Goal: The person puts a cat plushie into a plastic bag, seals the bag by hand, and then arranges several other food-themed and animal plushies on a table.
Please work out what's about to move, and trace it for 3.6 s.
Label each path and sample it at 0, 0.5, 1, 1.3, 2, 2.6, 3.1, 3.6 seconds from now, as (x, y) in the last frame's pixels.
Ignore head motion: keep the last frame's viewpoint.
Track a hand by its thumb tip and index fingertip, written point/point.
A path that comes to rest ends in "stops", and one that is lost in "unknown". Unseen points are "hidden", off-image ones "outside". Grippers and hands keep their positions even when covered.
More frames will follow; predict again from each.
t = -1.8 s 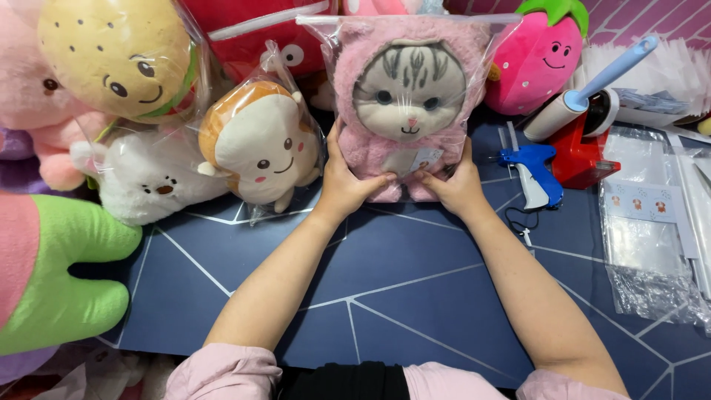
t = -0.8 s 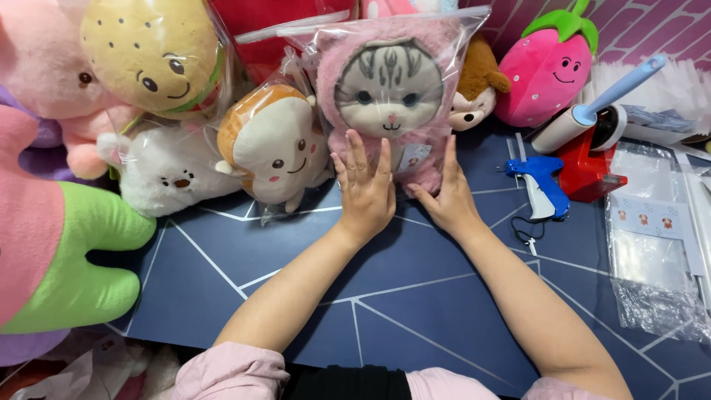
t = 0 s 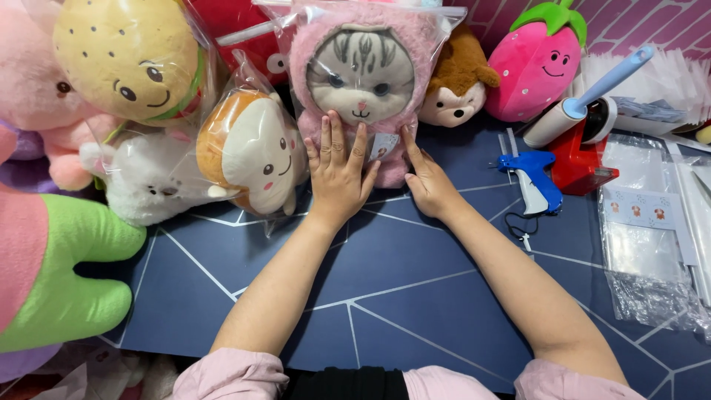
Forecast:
pink strawberry plushie: (532, 67) (532, 67) (532, 67) (532, 67) (532, 67) (517, 62) (535, 51) (559, 80)
left hand: (381, 160)/(365, 123) (380, 158)/(364, 121) (384, 169)/(378, 136) (420, 217)/(426, 214) (425, 221)/(427, 216) (422, 222)/(427, 217) (422, 223)/(427, 217) (489, 171)/(459, 110)
right hand: (407, 177)/(402, 127) (414, 172)/(403, 126) (431, 162)/(419, 139) (432, 154)/(414, 154) (531, 97)/(525, 92) (517, 48)/(550, 27) (587, 9)/(582, 10) (694, 38)/(686, 32)

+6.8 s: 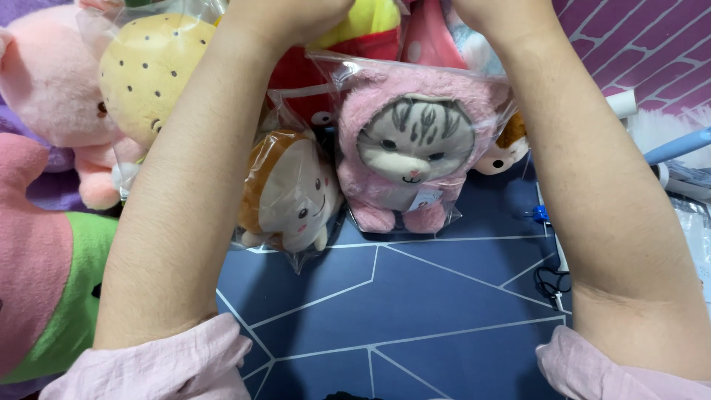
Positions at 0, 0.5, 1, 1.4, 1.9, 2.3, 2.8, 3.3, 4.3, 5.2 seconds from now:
pink pig plushie: (58, 94) (58, 94) (58, 94) (58, 94) (58, 94) (58, 94) (58, 94) (58, 94) (98, 87) (67, 117)

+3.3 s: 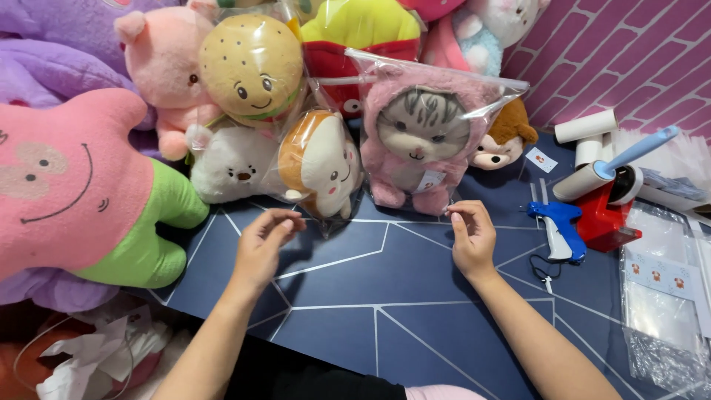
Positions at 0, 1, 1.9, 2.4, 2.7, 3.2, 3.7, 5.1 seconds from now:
white bear taco plushie: (231, 163) (231, 163) (238, 160) (243, 161) (251, 183) (244, 211) (282, 257) (524, 215)
pink pig plushie: (167, 76) (185, 69) (169, 82) stops
bagged smiling toast plushie: (319, 163) (319, 163) (319, 163) (315, 152) (319, 149) (318, 150) (318, 151) (351, 175)
left hand: (291, 223)/(299, 215) (154, 40)/(110, 20) (243, 186)/(194, 157) (232, 168)/(191, 147) (254, 168)/(223, 162) (238, 205)/(199, 191) (250, 244)/(240, 218) (315, 219)/(308, 214)
right hand: (457, 211)/(451, 210) outside (310, 204)/(299, 187) (314, 200)/(312, 177) (319, 198)/(320, 173) (318, 197)/(319, 173) (346, 204)/(335, 183) (556, 232)/(581, 213)

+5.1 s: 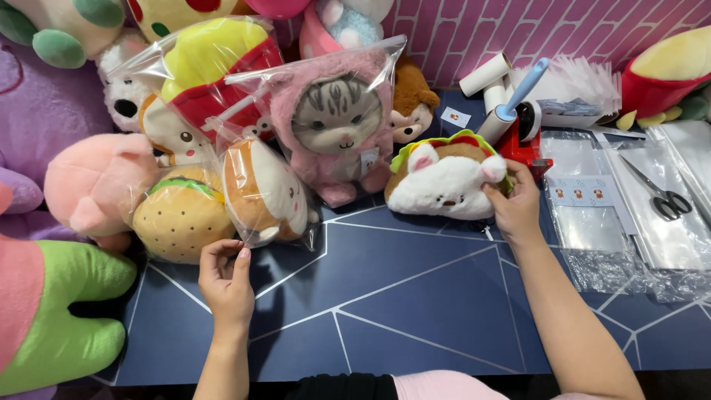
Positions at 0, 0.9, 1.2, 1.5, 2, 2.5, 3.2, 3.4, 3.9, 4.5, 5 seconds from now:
white bear taco plushie: (447, 180) (446, 159) stops
pink pig plushie: (100, 183) (100, 183) (100, 183) (100, 183) (100, 183) (92, 164) (86, 151) (86, 153) (78, 163) stops
bagged hamburger plushie: (183, 214) (183, 214) (183, 214) (183, 214) (183, 214) (183, 214) (183, 214) (183, 214) (183, 214) (141, 216) (137, 228)
bagged smiling toast plushie: (264, 191) (264, 191) (264, 191) (264, 191) (264, 191) (264, 191) (273, 232) (273, 232) (274, 244) (256, 240) (256, 240)
left hand: (243, 249)/(235, 245) (203, 265)/(201, 265) (184, 262)/(157, 263) (150, 251)/(118, 248) (146, 238)/(103, 226) (102, 205)/(66, 182) (80, 158)/(3, 122) (75, 166)/(17, 122) (178, 297)/(128, 294) (146, 248)/(110, 216) (193, 256)/(111, 218)
right hand: (481, 186)/(497, 162) (491, 158)/(507, 147) (369, 222)/(373, 210) (327, 220)/(324, 208) (337, 207)/(339, 196) (309, 262)/(306, 240) (333, 248)/(334, 229) (334, 248)/(334, 228) (322, 268)/(313, 234) (298, 273)/(297, 231) (297, 272)/(288, 228)

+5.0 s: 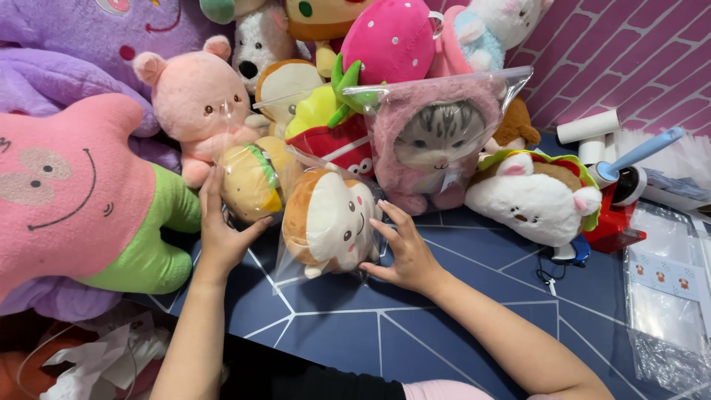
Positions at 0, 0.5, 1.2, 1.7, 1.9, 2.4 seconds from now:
bagged hamburger plushie: (256, 180) (251, 188) (229, 185) stops
bagged smiling toast plushie: (330, 222) (330, 218) (331, 217) (289, 162) (254, 80) (255, 23)
left hand: (272, 219)/(217, 163) (272, 224)/(255, 175) (281, 291)/(282, 247) (290, 220)/(223, 187) (235, 119)/(179, 71) (210, 25)/outside
right hand: (359, 264)/(367, 220) (359, 264)/(363, 226) (359, 265)/(367, 225) (334, 240)/(328, 209) (298, 177)/(290, 138) (248, 115)/(245, 60)

